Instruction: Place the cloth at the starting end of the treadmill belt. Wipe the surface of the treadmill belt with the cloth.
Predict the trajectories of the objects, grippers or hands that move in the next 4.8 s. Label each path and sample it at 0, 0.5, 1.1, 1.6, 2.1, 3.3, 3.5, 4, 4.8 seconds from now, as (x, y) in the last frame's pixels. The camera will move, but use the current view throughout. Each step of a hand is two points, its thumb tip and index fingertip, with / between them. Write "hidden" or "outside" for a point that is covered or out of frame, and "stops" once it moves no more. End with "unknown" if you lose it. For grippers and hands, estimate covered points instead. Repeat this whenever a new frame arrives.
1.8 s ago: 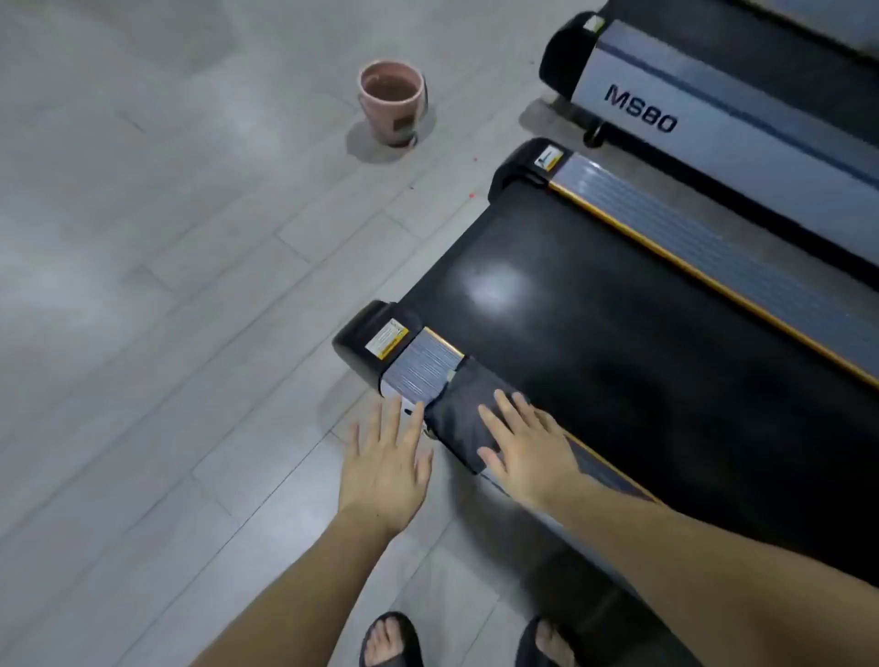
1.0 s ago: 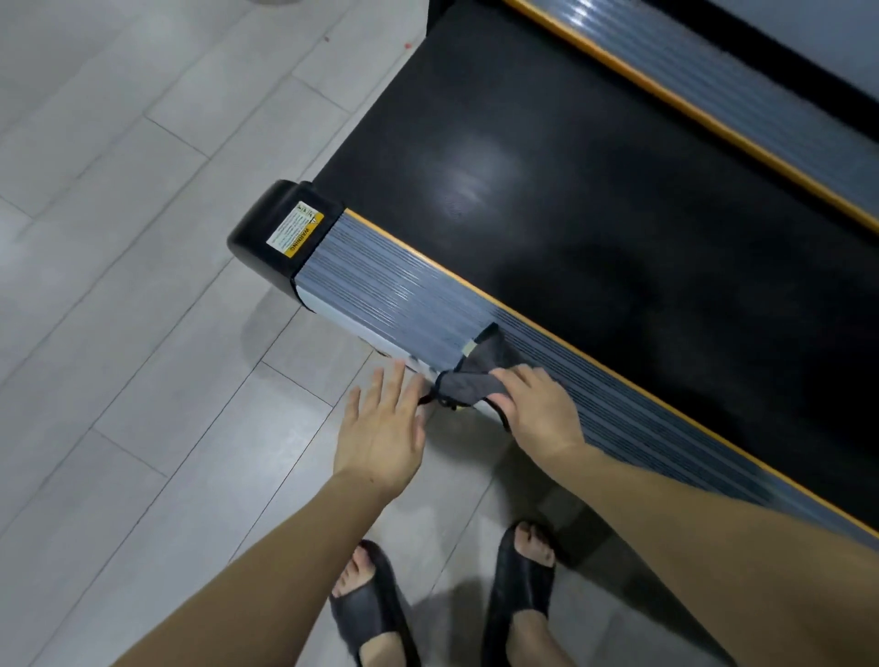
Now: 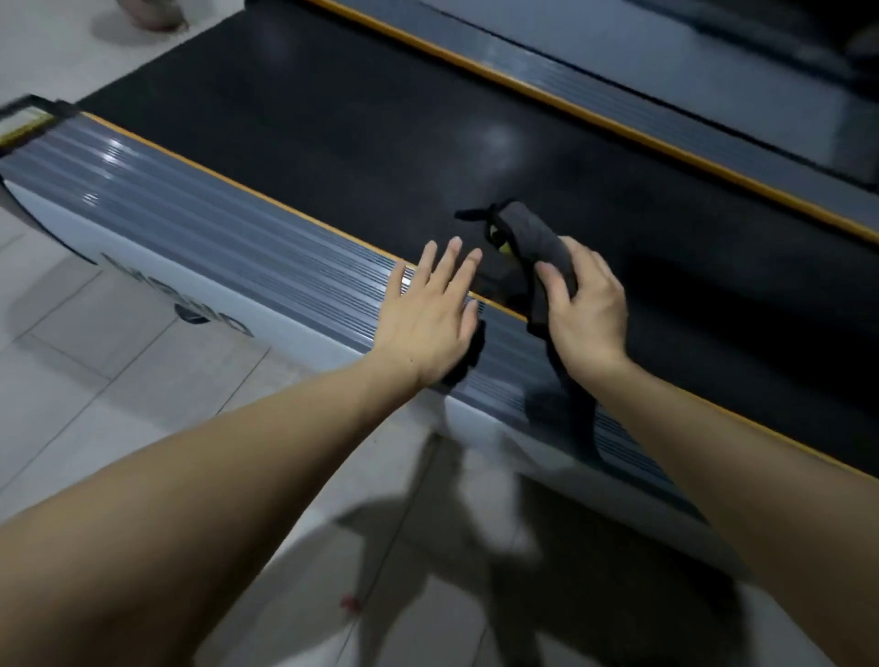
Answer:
dark gray cloth: (532, 248) (844, 371) outside outside outside (861, 322) (858, 320) outside outside
left hand: (470, 302)/(469, 254) (693, 388)/(692, 303) outside outside outside (813, 306)/(821, 274) (804, 295)/(812, 267) (813, 270)/(817, 253) (817, 269)/(808, 247)
right hand: (550, 263)/(553, 242) outside outside outside outside outside (849, 321)/(858, 307) outside outside

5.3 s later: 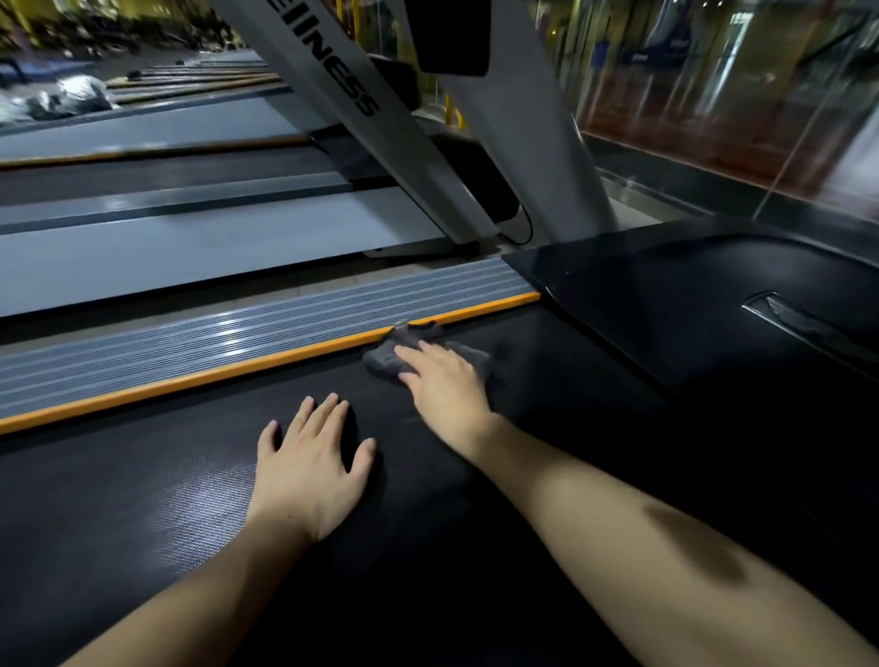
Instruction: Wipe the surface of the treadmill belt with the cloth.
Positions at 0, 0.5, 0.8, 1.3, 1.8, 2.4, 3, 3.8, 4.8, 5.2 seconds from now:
dark gray cloth: (419, 356) (418, 353) (534, 318) (540, 319) (542, 323) (538, 335) (485, 360) (568, 342) (562, 355) (451, 410)
left hand: (367, 437)/(345, 398) (370, 439)/(348, 397) (369, 438)/(351, 396) (370, 439)/(351, 398) (369, 438)/(353, 402) (371, 440)/(352, 406) (374, 440)/(353, 408) (392, 457)/(375, 414) (397, 458)/(372, 421) (394, 462)/(369, 428)
right hand: (402, 373)/(398, 348) (407, 373)/(406, 356) (531, 332)/(529, 315) (544, 337)/(540, 315) (546, 340)/(543, 320) (530, 348)/(540, 342) (477, 391)/(495, 392) (564, 356)/(555, 331) (560, 364)/(549, 342) (452, 439)/(441, 406)

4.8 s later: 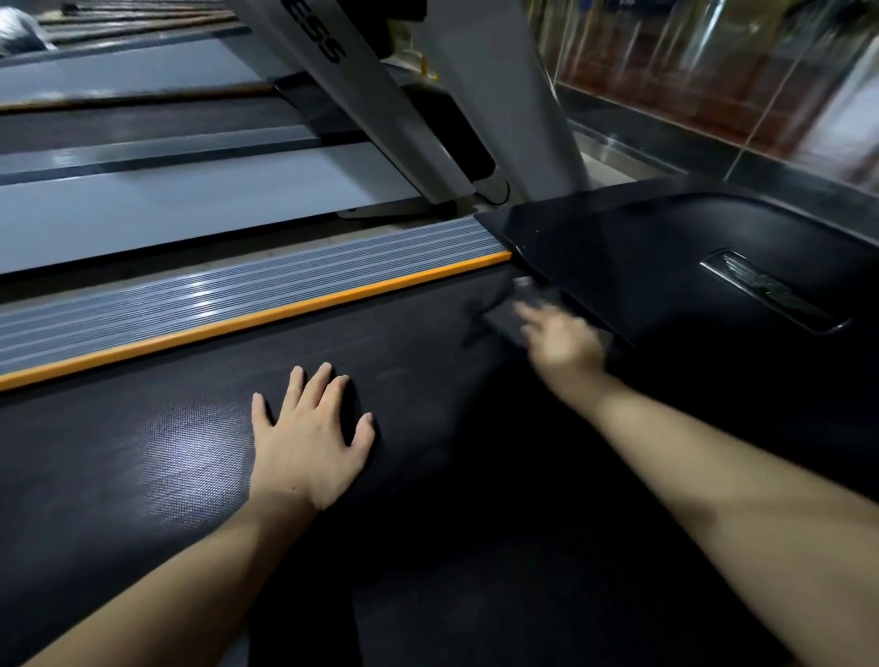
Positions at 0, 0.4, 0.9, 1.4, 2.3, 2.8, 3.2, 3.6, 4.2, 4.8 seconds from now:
dark gray cloth: (529, 314) (420, 368) (430, 374) (472, 367) (543, 361) (566, 359) (468, 416) (469, 424) (464, 456) (499, 481)
left hand: (368, 413)/(344, 380) (365, 417)/(341, 387) (365, 415)/(342, 388) (365, 416)/(342, 390) (399, 501)/(379, 440) (421, 513)/(391, 448) (427, 516)/(396, 451) (428, 525)/(383, 450) (425, 560)/(379, 476) (422, 559)/(378, 472)
right hand: (526, 322)/(517, 301) (421, 395)/(411, 364) (429, 398)/(419, 366) (467, 389)/(459, 359) (540, 383)/(533, 352) (567, 377)/(558, 350) (484, 438)/(467, 405) (477, 455)/(465, 420) (465, 493)/(450, 453) (487, 505)/(478, 441)

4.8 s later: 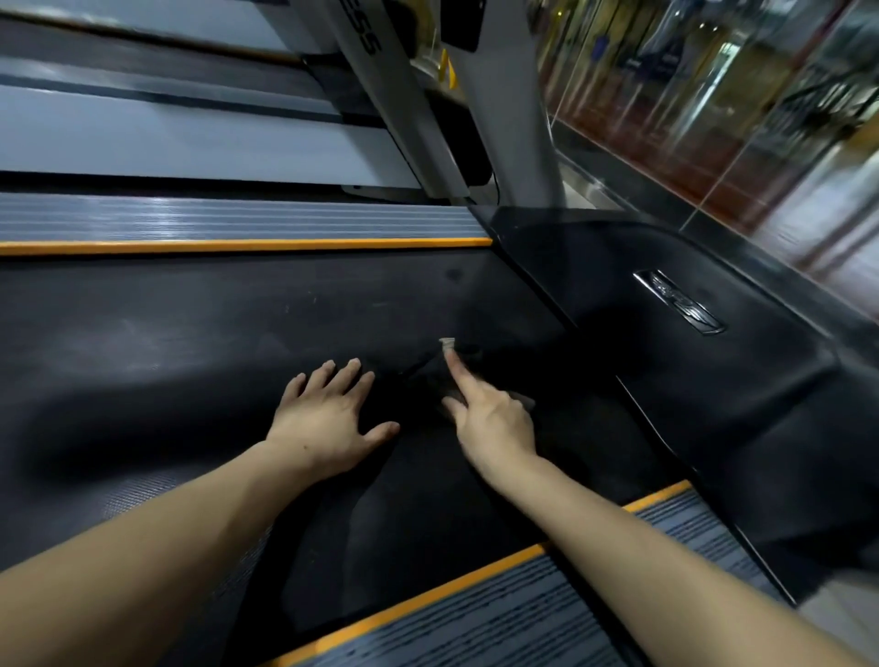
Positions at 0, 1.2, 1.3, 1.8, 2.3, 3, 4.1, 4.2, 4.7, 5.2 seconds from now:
dark gray cloth: (460, 381) (459, 400) (532, 375) (456, 408) (454, 423) (481, 428) (486, 460) (466, 470) (466, 455) (467, 453)
left hand: (398, 419)/(371, 365) (399, 452)/(374, 391) (398, 451)/(375, 387) (397, 452)/(372, 391) (399, 449)/(372, 379) (407, 466)/(392, 407) (406, 506)/(389, 438) (397, 518)/(383, 445) (357, 511)/(348, 451) (327, 509)/(321, 448)
right hand: (448, 396)/(450, 351) (451, 412)/(452, 380) (522, 388)/(525, 362) (453, 424)/(453, 390) (451, 441)/(452, 403) (492, 450)/(488, 413) (490, 479)/(495, 446) (462, 496)/(462, 452) (462, 474)/(470, 440) (472, 464)/(475, 432)

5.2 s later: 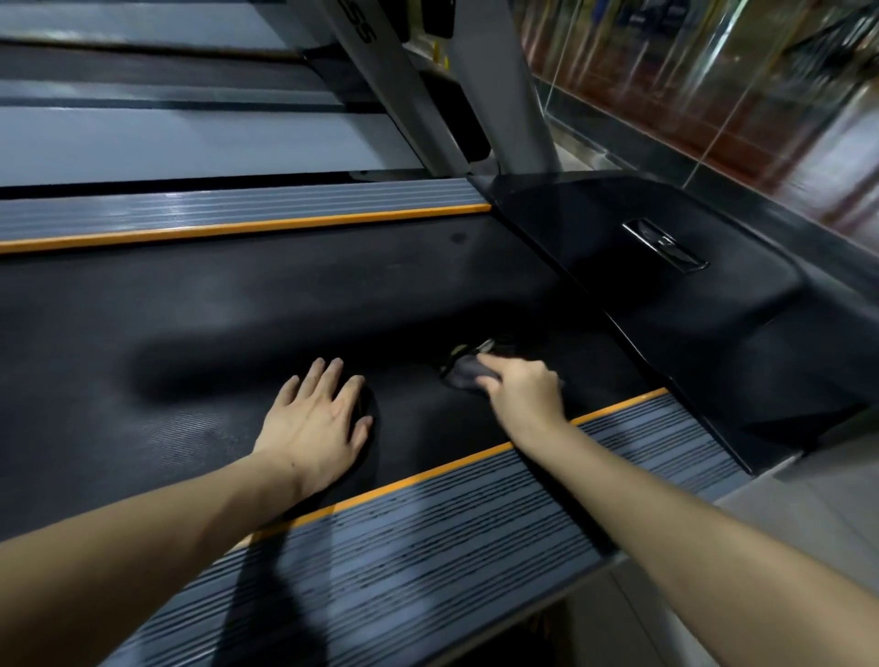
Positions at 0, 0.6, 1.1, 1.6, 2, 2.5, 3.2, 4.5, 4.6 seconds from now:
dark gray cloth: (474, 370) (370, 346) (347, 273) (258, 257) (295, 245) (195, 261) (264, 254) (333, 265) (343, 269)
left hand: (367, 412)/(357, 372) (299, 371)/(288, 337) (250, 306)/(241, 281) (167, 308)/(152, 292) (149, 312)/(135, 297) (146, 319)/(131, 305) (151, 355)/(123, 309) (155, 352)/(126, 312) (151, 349)/(129, 324)
right hand: (478, 377)/(480, 354) (374, 344)/(374, 325) (346, 268)/(349, 254) (257, 251)/(260, 247) (296, 248)/(291, 233) (194, 263)/(185, 248) (263, 258)/(255, 241) (328, 271)/(325, 252) (334, 271)/(336, 256)

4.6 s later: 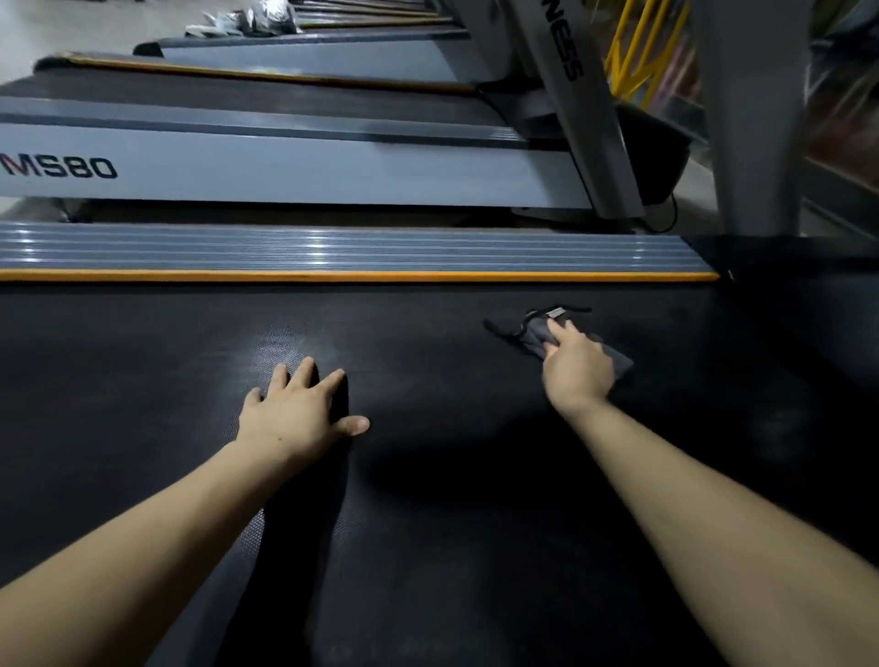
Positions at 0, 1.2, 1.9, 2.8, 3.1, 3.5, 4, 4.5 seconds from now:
dark gray cloth: (560, 341) (521, 353) (586, 371) (435, 386) (520, 394) (432, 401) (526, 414) (385, 434)
left hand: (373, 414)/(347, 376) (385, 477)/(350, 396) (379, 466)/(344, 421) (353, 464)/(329, 417) (357, 464)/(331, 424) (349, 472)/(327, 445) (349, 480)/(328, 447) (334, 485)/(315, 462)
right hand: (552, 343)/(552, 324) (519, 367)/(509, 339) (574, 384)/(569, 359) (417, 406)/(418, 377) (520, 415)/(511, 384) (418, 425)/(412, 387) (523, 443)/(517, 399) (355, 450)/(354, 403)

